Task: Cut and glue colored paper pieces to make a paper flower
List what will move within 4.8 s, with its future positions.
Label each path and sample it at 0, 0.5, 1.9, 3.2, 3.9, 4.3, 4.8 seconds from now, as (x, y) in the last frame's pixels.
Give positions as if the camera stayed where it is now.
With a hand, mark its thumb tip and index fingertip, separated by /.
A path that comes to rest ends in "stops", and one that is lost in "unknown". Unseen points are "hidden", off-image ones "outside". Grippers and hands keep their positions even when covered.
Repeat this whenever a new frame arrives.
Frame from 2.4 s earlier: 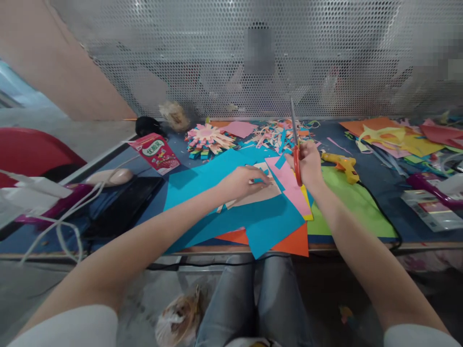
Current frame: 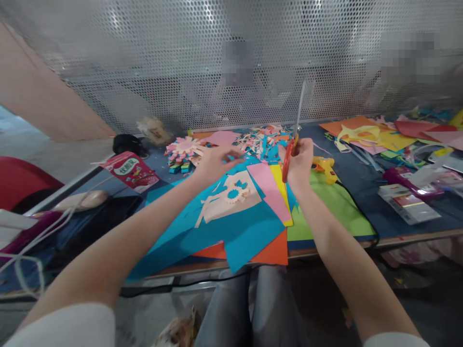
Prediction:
red and yellow handled scissors: (294, 141) (285, 142) (248, 169) (246, 187) stops
small blue paper piece: hidden hidden (227, 179) (183, 158) stops
left hand: (243, 159)/(244, 157) (258, 133)/(262, 132) (229, 184)/(225, 188) (190, 160)/(185, 168) (195, 162)/(188, 168) (195, 164)/(186, 170) (190, 162)/(191, 168)
right hand: (278, 144)/(294, 145) (271, 147)/(287, 148) (228, 188)/(246, 174) (234, 205)/(243, 192) stops

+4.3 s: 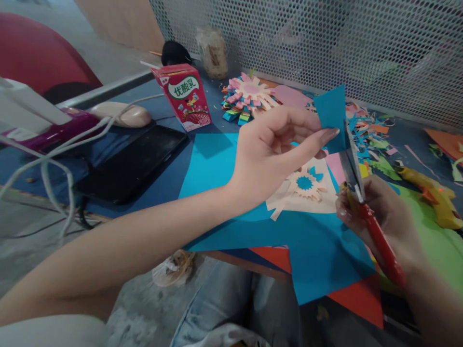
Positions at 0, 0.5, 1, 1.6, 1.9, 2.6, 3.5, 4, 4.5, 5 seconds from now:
small blue paper piece: (332, 118) (334, 118) (335, 118) (332, 118) (334, 114) (335, 120) (336, 125) (337, 129) (340, 132) (341, 134)
left hand: (333, 134)/(322, 139) (347, 130)/(324, 138) (350, 135)/(323, 141) (334, 134)/(323, 141) (344, 124)/(325, 137) (358, 122)/(325, 139) (354, 130)/(328, 144) (359, 134)/(329, 149) (365, 139)/(331, 154) (365, 140)/(332, 157)
right hand: (326, 216)/(347, 203) (327, 215)/(349, 204) (327, 212)/(350, 206) (328, 212)/(352, 209) (330, 211)/(350, 208) (334, 211)/(346, 205) (335, 208)/(347, 203) (332, 210)/(349, 207) (332, 209)/(348, 206) (331, 206)/(350, 208)

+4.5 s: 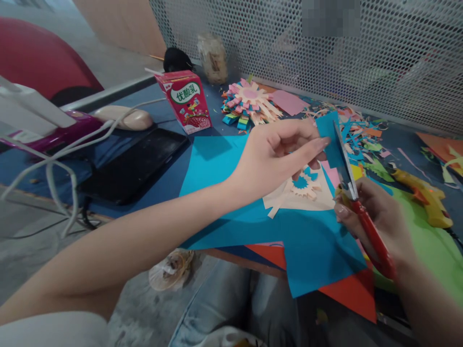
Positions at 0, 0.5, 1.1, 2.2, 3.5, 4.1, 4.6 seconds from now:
left hand: (351, 142)/(324, 156) (352, 143)/(325, 158) (356, 144)/(325, 161) (349, 145)/(326, 151) (336, 136)/(324, 141) (337, 125)/(321, 126) (337, 130)/(323, 128)

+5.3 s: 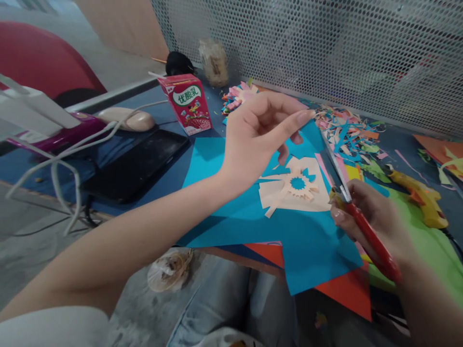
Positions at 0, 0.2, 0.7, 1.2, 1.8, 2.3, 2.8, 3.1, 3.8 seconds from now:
small blue paper piece: (315, 136) (314, 136) (319, 130) (321, 130) (320, 131) (321, 133) (321, 139) stops
left hand: (316, 113)/(302, 118) (317, 113)/(302, 120) (320, 109)/(329, 107) (313, 122)/(318, 115) (321, 118)/(312, 120) (322, 119)/(313, 125) (316, 124)/(314, 127) (317, 129)/(313, 133) (330, 130)/(315, 141)

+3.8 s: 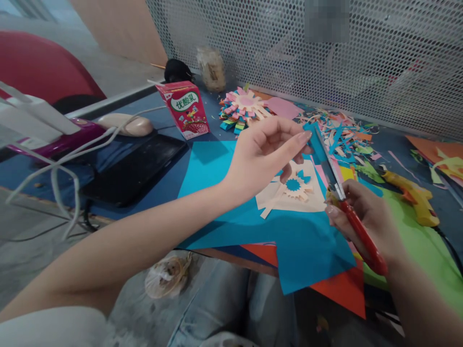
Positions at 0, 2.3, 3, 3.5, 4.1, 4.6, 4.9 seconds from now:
red and yellow handled scissors: (340, 193) (362, 168) (342, 179) (341, 182) (354, 178) (366, 179) (363, 180)
small blue paper piece: (315, 142) (305, 190) (291, 187) (319, 190) (323, 191) (326, 186) (326, 177)
left hand: (318, 133)/(306, 144) (334, 139)/(338, 132) (301, 199)/(293, 191) (324, 197)/(319, 183) (329, 191)/(318, 185) (327, 185)/(320, 186) (320, 167)/(316, 167)
right hand: (323, 208)/(334, 209) (347, 168)/(360, 177) (326, 180)/(344, 178) (320, 199)/(337, 183) (316, 198)/(342, 186) (321, 200)/(348, 190) (326, 200)/(344, 190)

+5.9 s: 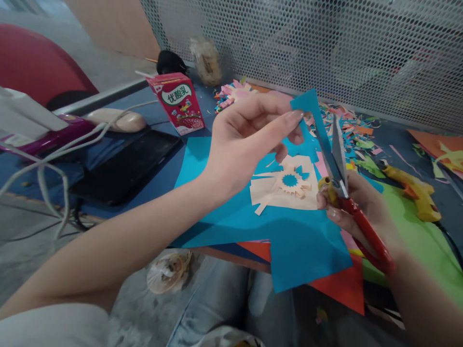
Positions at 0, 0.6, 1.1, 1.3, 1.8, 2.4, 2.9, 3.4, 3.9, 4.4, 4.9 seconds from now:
small blue paper piece: (311, 108) (310, 107) (309, 108) (310, 108) (309, 109) (309, 109) (309, 109) (308, 110) (310, 118) (315, 127) (315, 128)
left hand: (299, 107)/(297, 118) (300, 112)/(296, 119) (304, 109)/(295, 118) (299, 108)/(296, 120) (303, 110)/(292, 121) (302, 114)/(293, 123) (303, 112)/(291, 123) (304, 110)/(294, 121) (310, 119)/(294, 127) (315, 127)/(300, 133) (323, 130)/(300, 135)

